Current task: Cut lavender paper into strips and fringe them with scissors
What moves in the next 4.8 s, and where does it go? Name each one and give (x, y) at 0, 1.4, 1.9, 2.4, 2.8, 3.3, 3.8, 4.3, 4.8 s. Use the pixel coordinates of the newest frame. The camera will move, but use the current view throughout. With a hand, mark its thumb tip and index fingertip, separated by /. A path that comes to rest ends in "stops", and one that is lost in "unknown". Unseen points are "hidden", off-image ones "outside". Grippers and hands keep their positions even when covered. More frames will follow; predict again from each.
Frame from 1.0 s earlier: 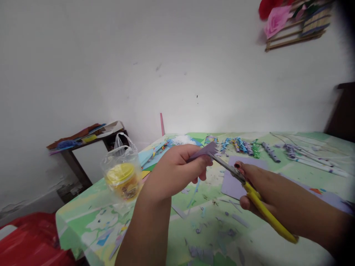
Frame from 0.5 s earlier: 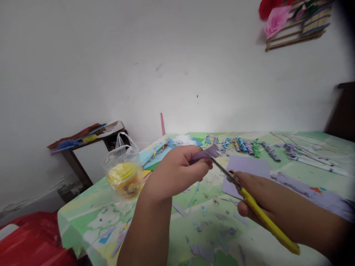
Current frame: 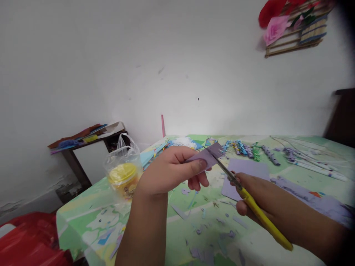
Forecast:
yellow and red handled scissors: (240, 188) (234, 198) (236, 195) (236, 192) (235, 196) stops
fringed lavender paper strip: (206, 156) (211, 160) (208, 155) (212, 156) (210, 155) (214, 158) (211, 154) stops
left hand: (208, 165)/(205, 176) (205, 171)/(197, 182) (206, 166)/(202, 180) (209, 169)/(206, 181) (209, 163)/(202, 180) (212, 170)/(206, 185) (209, 165)/(205, 184) (208, 164)/(202, 183) (211, 167)/(206, 182)
right hand: (232, 200)/(235, 199) (226, 214)/(225, 210) (231, 211)/(227, 199) (228, 202)/(234, 205) (227, 209)/(229, 203) (224, 205)/(225, 201) (225, 209)/(225, 204) (226, 208)/(227, 201) (219, 205)/(222, 200)

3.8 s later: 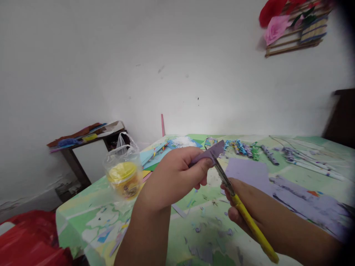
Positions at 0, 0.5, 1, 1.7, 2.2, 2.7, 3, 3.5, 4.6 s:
yellow and red handled scissors: (233, 194) (233, 194) (233, 195) (232, 194) (234, 193) (246, 185) (247, 185) (255, 181) (245, 194)
fringed lavender paper strip: (210, 153) (210, 155) (210, 155) (210, 149) (214, 155) (217, 149) (221, 149) (223, 149) (225, 148)
left hand: (208, 164)/(204, 182) (207, 162)/(201, 181) (210, 166)/(205, 180) (205, 159)/(203, 176) (207, 164)/(202, 182) (213, 160)/(212, 175) (216, 159)/(217, 179) (219, 168)/(222, 179) (215, 162)/(215, 178)
right hand: (223, 208)/(224, 202) (224, 206)/(226, 199) (218, 204)/(221, 198) (222, 206)/(223, 196) (223, 207)/(226, 201) (231, 196)/(232, 166) (232, 202)/(237, 179) (241, 194)/(242, 173) (237, 216)/(219, 198)

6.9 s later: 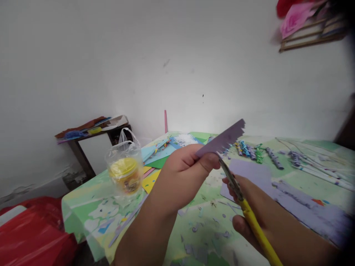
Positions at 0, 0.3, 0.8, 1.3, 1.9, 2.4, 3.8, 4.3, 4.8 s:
yellow and red handled scissors: (241, 199) (240, 200) (245, 195) (238, 203) (239, 210) (237, 206) (238, 201) (236, 195) (236, 195)
fringed lavender paper strip: (222, 140) (229, 153) (232, 144) (226, 145) (242, 156) (237, 148) (245, 148) (253, 151) (247, 149)
left hand: (220, 155)/(217, 170) (215, 167)/(215, 182) (218, 160)/(218, 179) (211, 159)/(196, 177) (222, 172)/(218, 194) (224, 164)/(221, 186) (227, 163)/(222, 183) (222, 159)/(219, 176) (222, 162)/(215, 178)
right hand: (226, 212)/(228, 198) (227, 216)/(230, 204) (238, 215)/(223, 200) (230, 224)/(220, 209) (227, 238)/(221, 216) (220, 229)/(216, 205) (221, 217)/(214, 187) (221, 208)/(218, 188) (220, 207)/(216, 185)

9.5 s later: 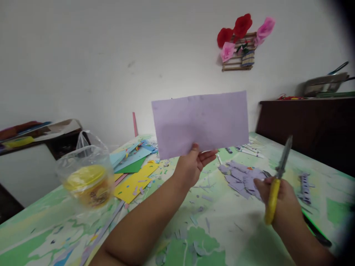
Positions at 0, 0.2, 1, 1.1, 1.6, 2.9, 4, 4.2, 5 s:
yellow and red handled scissors: (243, 187) (233, 189) (227, 184) (227, 184) (227, 188) hidden (267, 182) (280, 181) (219, 196)
lavender paper sheet: (201, 124) (197, 118) (206, 126) (207, 127) (205, 129) (218, 130) (216, 146) (218, 146) (182, 114)
left hand: (197, 143)/(202, 143) (189, 137)/(196, 134) (198, 144)/(206, 142) (199, 144)/(207, 142) (199, 144)/(206, 142) (204, 148)/(214, 150) (200, 148)/(192, 162) (214, 165)/(208, 169) (181, 133)/(177, 133)

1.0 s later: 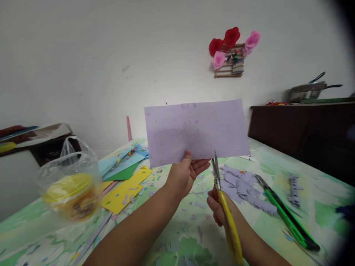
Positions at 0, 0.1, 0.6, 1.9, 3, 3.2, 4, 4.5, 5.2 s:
yellow and red handled scissors: (219, 189) (219, 190) (219, 193) hidden (257, 187) (268, 186) (211, 203) (213, 209) (211, 219)
lavender paper sheet: (197, 132) (199, 132) (196, 134) (209, 135) (207, 151) (209, 152) (172, 119) (196, 132) (214, 143)
left hand: (189, 149)/(198, 147) (190, 149)/(198, 147) (190, 150)/(198, 147) (195, 153)/(205, 155) (191, 153)/(183, 168) (205, 170)/(199, 175) (172, 138)/(169, 139) (189, 152)/(184, 152) (198, 158)/(195, 152)

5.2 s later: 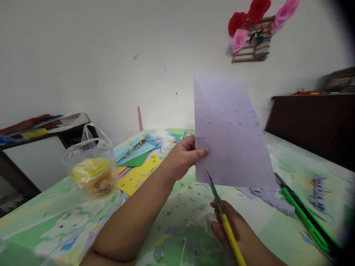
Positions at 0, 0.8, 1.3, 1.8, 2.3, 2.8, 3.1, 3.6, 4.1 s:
yellow and red handled scissors: (221, 211) (227, 208) (225, 211) (223, 209) (226, 204) (228, 201) (232, 198) (241, 198) (251, 198)
lavender paper sheet: (231, 134) (234, 110) (247, 91) (240, 96) (240, 98) (238, 114) (242, 124) (234, 136) (212, 127)
left hand: (212, 149)/(209, 143) (212, 149)/(211, 144) (213, 151)/(212, 147) (215, 151)/(213, 146) (214, 151)/(214, 150) (221, 161)/(220, 157) (224, 165)/(223, 163) (218, 155)/(217, 154) (201, 142)/(204, 146)
right hand: (209, 219)/(206, 206) (217, 214)/(207, 202) (216, 217)/(208, 210) (212, 218)/(213, 224) (217, 213)/(214, 217) (218, 208)/(214, 211) (223, 207)/(218, 214) unknown

